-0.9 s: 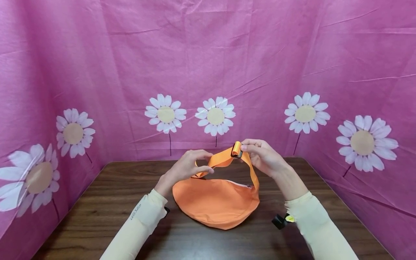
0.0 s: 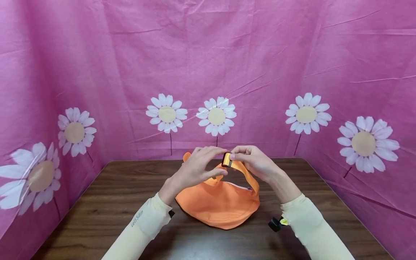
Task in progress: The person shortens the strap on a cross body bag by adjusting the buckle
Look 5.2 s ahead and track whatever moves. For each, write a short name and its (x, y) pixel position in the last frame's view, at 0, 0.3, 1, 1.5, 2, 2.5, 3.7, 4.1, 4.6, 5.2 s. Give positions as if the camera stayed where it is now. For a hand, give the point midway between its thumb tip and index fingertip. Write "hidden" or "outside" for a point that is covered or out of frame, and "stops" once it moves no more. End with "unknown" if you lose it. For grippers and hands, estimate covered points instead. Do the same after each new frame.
orange cross body bag: (218, 198) (217, 200) (216, 200) (215, 198) (214, 195) (211, 194) (211, 194) stops
right hand: (234, 159) (233, 163) (234, 166) (240, 165) (236, 165) (236, 165) (233, 166) (233, 163) (233, 166) (230, 167)

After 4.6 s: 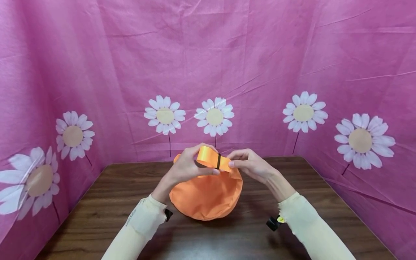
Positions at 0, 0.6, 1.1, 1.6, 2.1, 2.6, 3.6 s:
orange cross body bag: (206, 191) (207, 194) (210, 195) (219, 192) (218, 197) stops
left hand: (221, 165) (227, 171) (220, 173) (214, 174) (230, 164) (225, 161) (227, 169)
right hand: (231, 165) (228, 167) (239, 157) (244, 150) (232, 161) (233, 162) (240, 159)

